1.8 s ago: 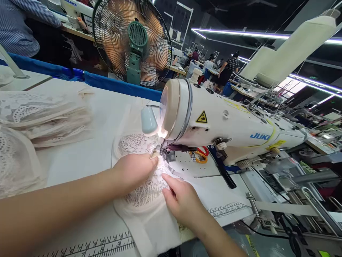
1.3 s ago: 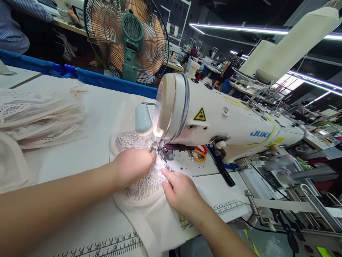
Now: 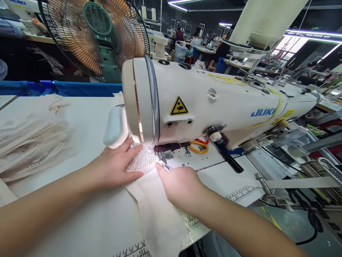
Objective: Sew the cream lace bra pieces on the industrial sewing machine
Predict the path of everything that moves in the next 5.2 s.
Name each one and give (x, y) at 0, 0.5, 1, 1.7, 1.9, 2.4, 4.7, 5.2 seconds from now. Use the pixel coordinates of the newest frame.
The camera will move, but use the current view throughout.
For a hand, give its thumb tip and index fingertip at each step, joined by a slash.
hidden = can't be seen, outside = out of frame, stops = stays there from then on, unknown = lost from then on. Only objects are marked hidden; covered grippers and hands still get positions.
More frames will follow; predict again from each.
cream lace bra piece: (147, 168) (145, 156) (146, 156) (142, 157) (142, 154) (135, 149) (130, 125) (130, 125)
left hand: (139, 169)/(140, 149) (139, 155)/(135, 155) (140, 151)/(135, 151) (154, 211)/(165, 194) (151, 197)/(163, 185) (144, 174)/(158, 174) unknown
right hand: (176, 195)/(158, 164) (180, 203)/(160, 167) (194, 212)/(170, 179) (192, 206)/(174, 200) (187, 200)/(171, 195) (183, 197)/(164, 179) (167, 189)/(163, 176) (165, 199)/(165, 189)

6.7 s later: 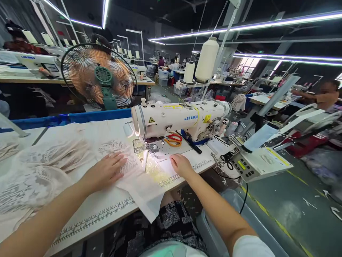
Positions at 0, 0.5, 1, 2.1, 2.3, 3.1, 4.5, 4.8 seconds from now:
cream lace bra piece: (127, 168) (123, 179) (125, 181) (125, 178) (124, 180) (112, 185) stops
small grey metal blade: hidden hidden hidden (176, 147) (138, 167) (120, 167) (124, 168) (122, 169)
left hand: (121, 171)/(125, 164) (126, 196)/(127, 183) (120, 206)/(127, 195) (124, 182)/(130, 173) (125, 183)/(127, 176) (116, 190)/(121, 174) stops

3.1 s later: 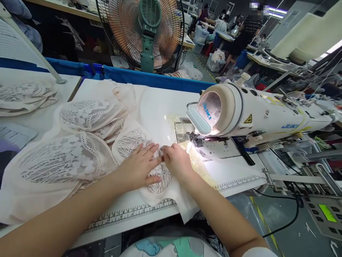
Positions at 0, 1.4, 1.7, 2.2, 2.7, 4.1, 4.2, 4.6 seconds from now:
cream lace bra piece: (152, 168) (153, 164) (153, 164) (149, 156) stops
small grey metal blade: (162, 150) (166, 153) (164, 153) (171, 151) (161, 148) (174, 158) (171, 156) (170, 156)
left hand: (159, 178)/(162, 158) (159, 178)/(163, 160) (159, 179)/(164, 160) (158, 164)/(157, 151) (160, 176)/(161, 157) (160, 175)/(164, 156) stops
right hand: (164, 153)/(162, 154) (169, 158)/(166, 154) (168, 159)/(165, 155) (176, 155)/(175, 161) (165, 155)/(162, 149) (182, 164)/(179, 168) (179, 161)/(176, 165) (178, 163)/(174, 166)

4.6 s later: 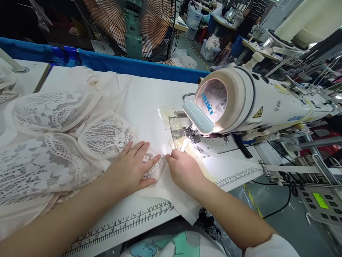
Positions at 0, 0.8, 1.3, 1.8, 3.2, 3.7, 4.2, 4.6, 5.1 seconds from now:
cream lace bra piece: (142, 158) (144, 156) (144, 156) (123, 145) (118, 145) (136, 160) (166, 160) (165, 153) (164, 152)
small grey metal blade: (165, 156) (167, 158) (175, 158) (172, 151) (159, 150) (227, 149) (229, 146) stops
left hand: (154, 177)/(158, 156) (158, 174)/(165, 163) (157, 173)/(165, 164) (144, 159)/(153, 151) (154, 171)/(159, 155) (164, 198)/(172, 174) (188, 172)/(181, 177) (193, 162)/(182, 167) (191, 169)/(181, 167)
right hand: (174, 164)/(170, 167) (172, 164)/(170, 165) (183, 164)/(178, 167) (178, 155)/(175, 160) (166, 152)/(166, 159) (228, 150)/(224, 150) (185, 169)/(184, 167) (175, 165)/(170, 162) (179, 176)/(173, 177)

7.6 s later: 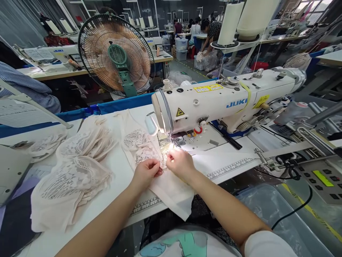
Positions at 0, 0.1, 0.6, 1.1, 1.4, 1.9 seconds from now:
cream lace bra piece: (147, 157) (147, 156) (146, 156) (145, 156) (137, 160) (143, 158)
left hand: (164, 164)/(161, 167) (164, 163)/(161, 167) (162, 164)/(160, 168) (161, 164)/(160, 168) (151, 170)/(150, 174) (162, 176)/(159, 178)
right hand: (170, 158)/(168, 161) (173, 155)/(171, 158) (163, 165)/(164, 167) (174, 154)/(176, 156) (206, 149)/(210, 154) (164, 222)/(163, 233)

